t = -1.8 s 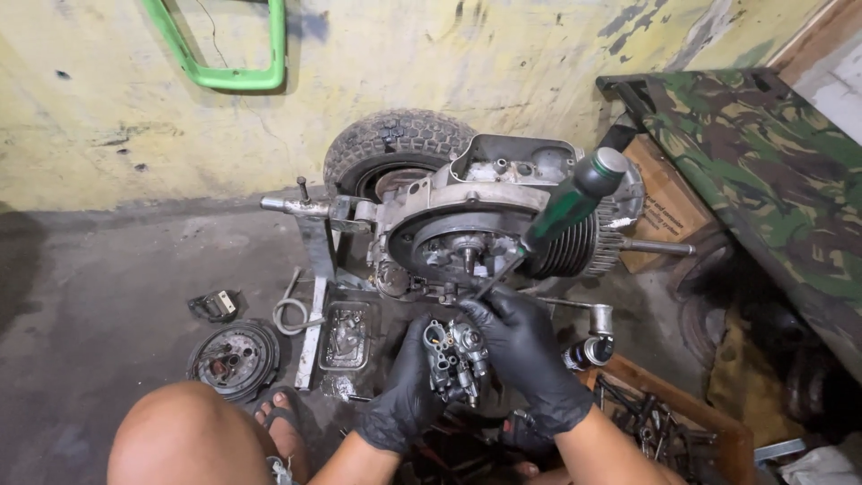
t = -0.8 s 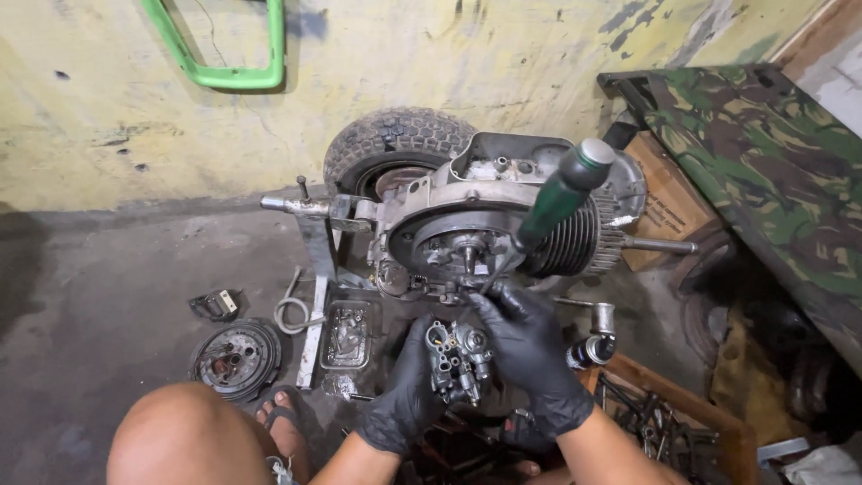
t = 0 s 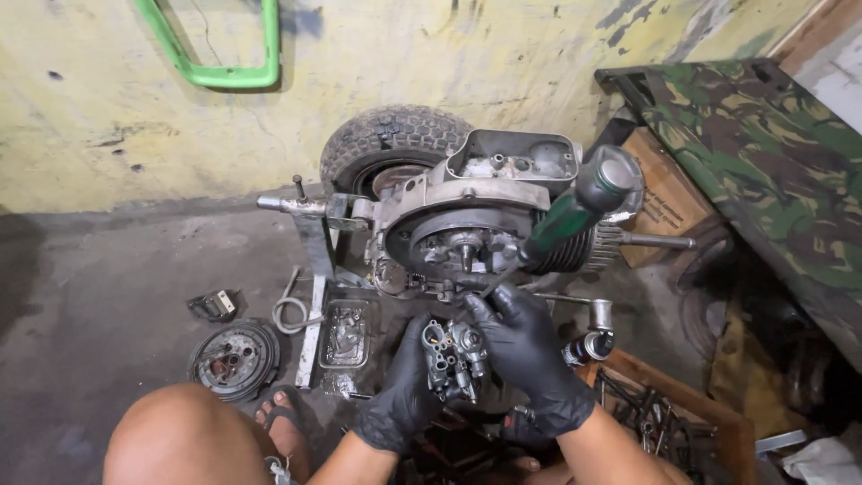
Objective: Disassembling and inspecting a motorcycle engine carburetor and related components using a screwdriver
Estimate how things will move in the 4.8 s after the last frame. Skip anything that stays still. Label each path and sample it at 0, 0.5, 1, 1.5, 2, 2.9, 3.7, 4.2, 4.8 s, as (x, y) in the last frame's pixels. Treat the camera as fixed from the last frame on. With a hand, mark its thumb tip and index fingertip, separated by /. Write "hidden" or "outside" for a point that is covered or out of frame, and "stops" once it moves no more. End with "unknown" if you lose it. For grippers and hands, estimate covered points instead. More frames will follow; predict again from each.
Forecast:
green-handled screwdriver: (550, 232) (565, 258) (406, 297) (395, 315) (390, 314) (392, 289) (391, 311) (389, 301) (390, 298)
metal carburetor body: (453, 360) (455, 360) (434, 353) stops
carburetor cover with orange float: (467, 341) (472, 342) (450, 319) (445, 313) (441, 316) hidden hidden hidden hidden
left hand: (432, 310)/(465, 311) (428, 312)/(466, 321) (393, 279)/(437, 302) (402, 280)/(438, 299) (409, 294)/(438, 308) (408, 305)/(436, 309) (415, 318)/(423, 320) (415, 310)/(426, 319) (416, 308)/(419, 320)
right hand: (469, 299)/(462, 300) (488, 294)/(470, 283) (426, 330)/(434, 292) (443, 329)/(441, 290) (432, 335)/(441, 303) (441, 314)/(441, 304) (453, 328)/(447, 328) (451, 322)/(451, 326) (445, 317)/(448, 315)

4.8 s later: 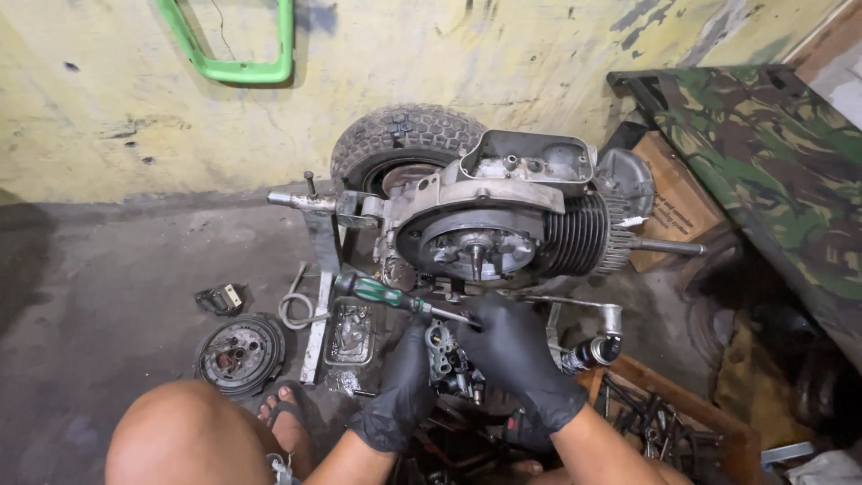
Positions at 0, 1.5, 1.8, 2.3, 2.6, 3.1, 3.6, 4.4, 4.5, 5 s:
green-handled screwdriver: (401, 299) (404, 307) (408, 303) (416, 301) (420, 299) (408, 309) (386, 311) (368, 338) (368, 332) (365, 319)
metal carburetor body: (448, 360) (446, 363) (447, 361) (449, 362) (446, 360) (435, 363) (425, 370) (389, 386) (387, 383) (412, 364)
carburetor cover with orange float: hidden (458, 320) (464, 317) (469, 317) (472, 316) (457, 321) (433, 323) (398, 353) (399, 348) (408, 326)
left hand: (427, 309)/(429, 321) (414, 296)/(456, 304) (426, 307)/(447, 315) (425, 302)/(451, 305) (437, 304)/(467, 306) (422, 297)/(446, 313) (402, 317)/(425, 325) (382, 367)/(382, 370) (381, 362)/(378, 364) (415, 343)/(407, 337)
right hand: (457, 320)/(459, 317) (445, 337)/(463, 290) (458, 333)/(467, 294) (462, 330)/(469, 295) (469, 328)/(477, 296) (451, 336)/(459, 312) (430, 336)/(433, 318) (391, 349)/(398, 344) (391, 347)/(401, 342) (404, 335)/(411, 317)

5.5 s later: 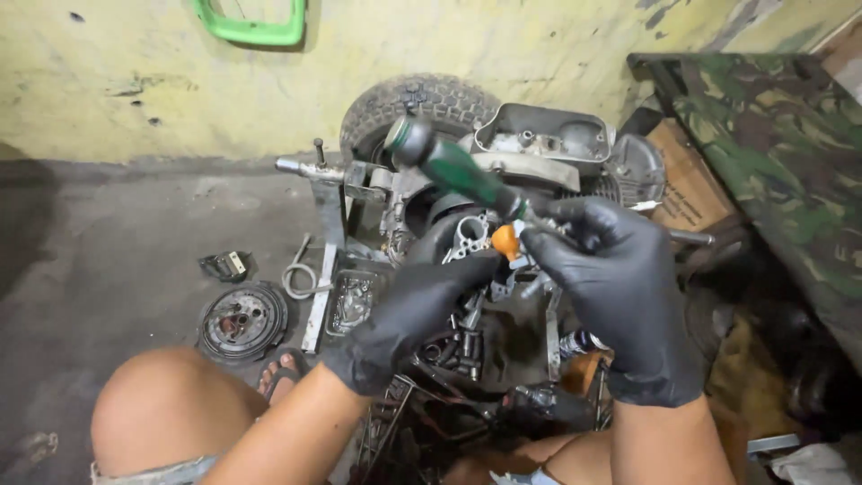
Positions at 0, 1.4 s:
green-handled screwdriver: (488, 190) (608, 6)
metal carburetor body: (478, 249) (553, 135)
carburetor cover with orange float: (524, 237) (606, 102)
left hand: (509, 252)/(482, 207) (575, 133)/(551, 100)
right hand: (525, 239)/(531, 222) (619, 82)/(618, 93)

